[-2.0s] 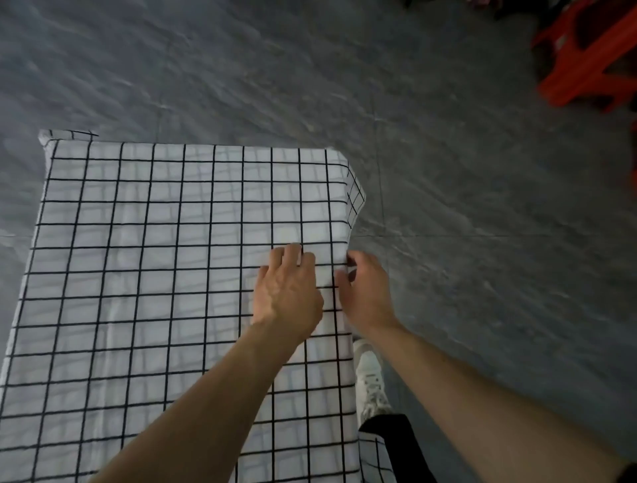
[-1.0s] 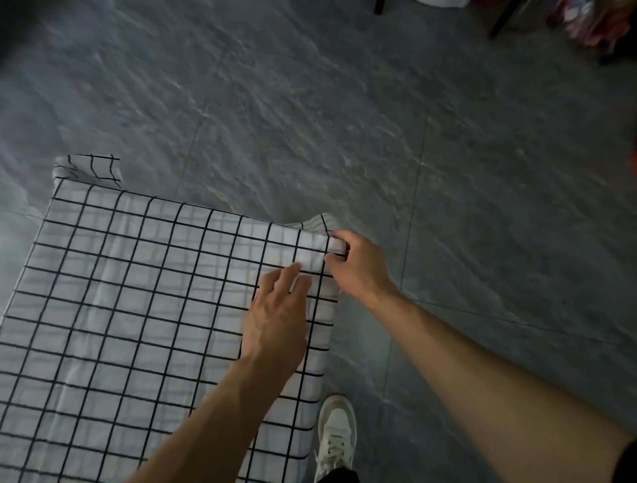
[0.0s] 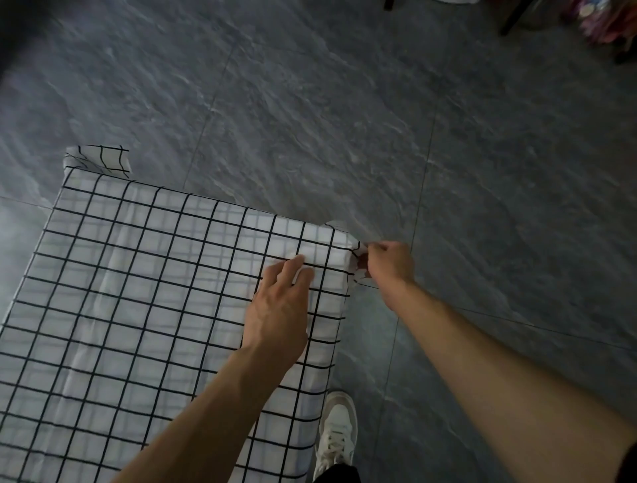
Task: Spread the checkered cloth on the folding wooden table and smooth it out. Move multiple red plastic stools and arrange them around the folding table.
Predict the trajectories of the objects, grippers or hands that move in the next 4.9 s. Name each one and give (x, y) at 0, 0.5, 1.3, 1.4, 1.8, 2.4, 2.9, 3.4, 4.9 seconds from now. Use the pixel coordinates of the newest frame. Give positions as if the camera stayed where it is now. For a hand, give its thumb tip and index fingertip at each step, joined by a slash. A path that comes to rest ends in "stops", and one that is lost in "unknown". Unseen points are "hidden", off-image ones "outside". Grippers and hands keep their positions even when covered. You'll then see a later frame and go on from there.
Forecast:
white checkered cloth: (177, 339) (177, 342) (163, 362) (162, 364) (124, 457) (124, 457) (124, 457) (124, 457) hidden
left hand: (298, 312)/(314, 266) (299, 313)/(313, 266) (307, 312)/(305, 261) (307, 314)/(305, 265) (269, 344)/(255, 288) unknown
right hand: (372, 247)/(363, 257) (374, 249)/(386, 217) (307, 324)/(317, 278) (309, 343)/(313, 299) (330, 355)/(340, 301) unknown

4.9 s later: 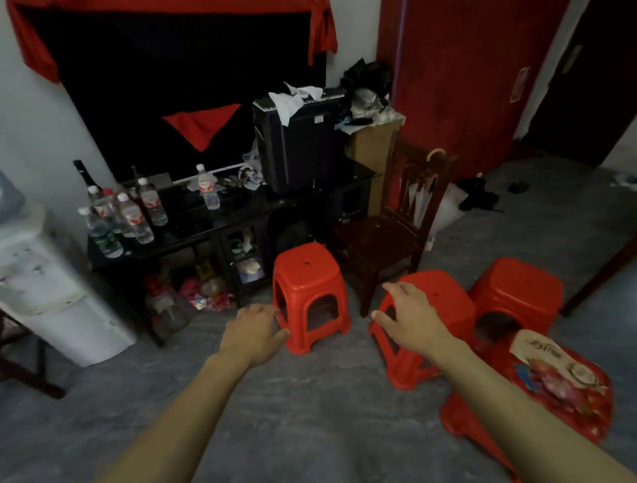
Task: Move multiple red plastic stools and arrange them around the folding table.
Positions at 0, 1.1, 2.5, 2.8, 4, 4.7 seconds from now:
red plastic stool: (310, 294) (310, 294) (315, 296) (312, 296) (181, 321) outside
left hand: (288, 331)/(276, 314) (283, 230)/(277, 241) (300, 271)/(280, 261) (300, 270)/(278, 260) (172, 285)/(104, 298) outside
right hand: (371, 312)/(385, 286) (324, 209)/(330, 201) (317, 263)/(317, 245) (313, 262)/(314, 243) (186, 265)/(160, 230) outside

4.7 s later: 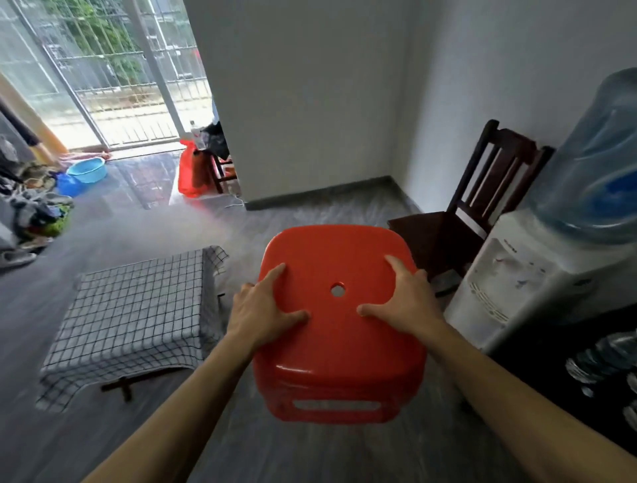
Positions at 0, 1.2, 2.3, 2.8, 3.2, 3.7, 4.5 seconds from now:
red plastic stool: (338, 319) (283, 144) (175, 137) (141, 160) (143, 208) (143, 229) (134, 186)
left hand: (312, 314)/(283, 260) (267, 123)/(251, 116) (163, 129)/(143, 130) (141, 161)/(119, 163) (142, 210)/(122, 213) (144, 232)/(123, 235) (120, 192)/(108, 202)
right hand: (352, 311)/(387, 253) (289, 115)/(298, 108) (177, 125)/(173, 113) (146, 153)/(134, 140) (149, 201)/(137, 190) (149, 223)/(139, 213) (129, 183)/(113, 180)

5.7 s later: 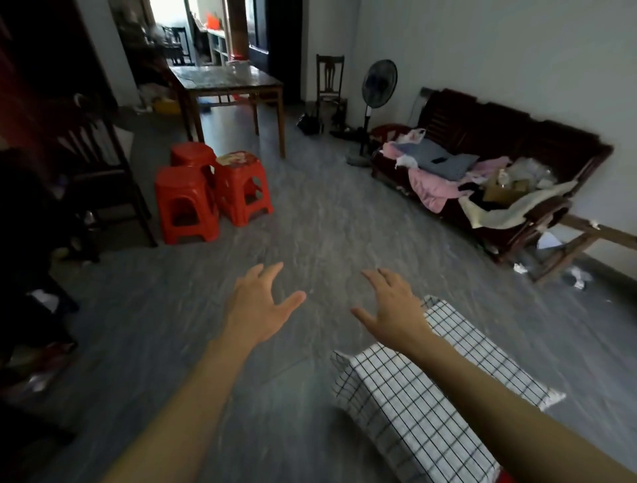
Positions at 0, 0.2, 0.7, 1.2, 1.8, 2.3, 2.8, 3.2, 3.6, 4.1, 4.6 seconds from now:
red plastic stool: (186, 203) (186, 203) (186, 203) (186, 203) (186, 203) (186, 203) (186, 203) (186, 203) (192, 202) (190, 200) (181, 170)
left hand: (302, 292)/(277, 262) (289, 256)/(275, 240) (272, 182)/(259, 179) (204, 166)/(200, 153) (187, 135)/(178, 133) (166, 119)/(157, 116) (155, 129)/(149, 129) (159, 148)/(155, 148) (172, 178)/(162, 169) (172, 176)/(161, 168) (169, 142)/(149, 135)
right hand: (350, 304)/(364, 266) (329, 265)/(343, 235) (300, 192)/(307, 171) (237, 150)/(240, 136) (209, 131)/(213, 127) (189, 111)/(190, 113) (172, 125)/(177, 128) (179, 150)/(183, 148) (186, 179)/(193, 169) (184, 177)/(191, 166) (180, 141)/(182, 133)

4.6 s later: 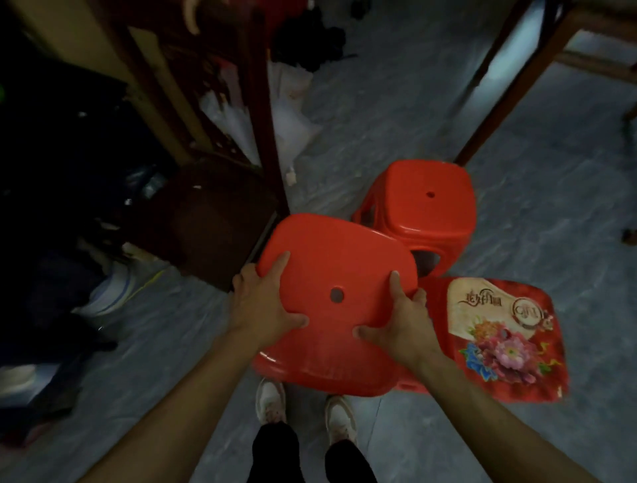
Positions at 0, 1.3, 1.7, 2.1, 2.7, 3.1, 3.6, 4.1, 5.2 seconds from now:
red plastic stool: (336, 302) hidden hidden hidden hidden hidden hidden outside outside

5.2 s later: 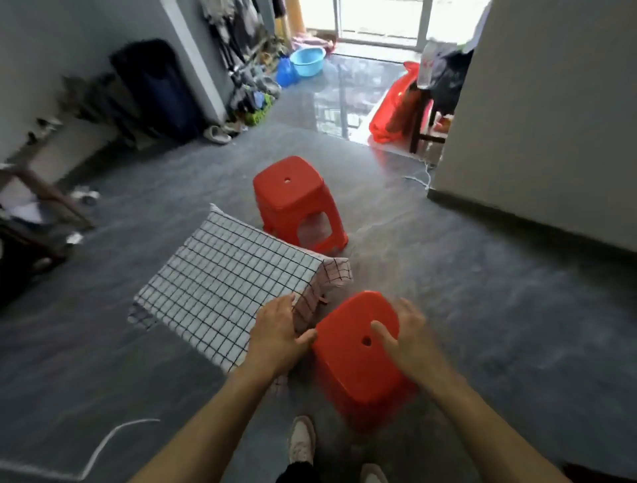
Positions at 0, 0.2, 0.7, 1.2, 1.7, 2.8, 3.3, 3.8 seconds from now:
left hand: (319, 328)/(292, 292) (266, 354)/(228, 318) outside unknown
right hand: (371, 322)/(383, 301) (330, 341)/(338, 307) outside unknown

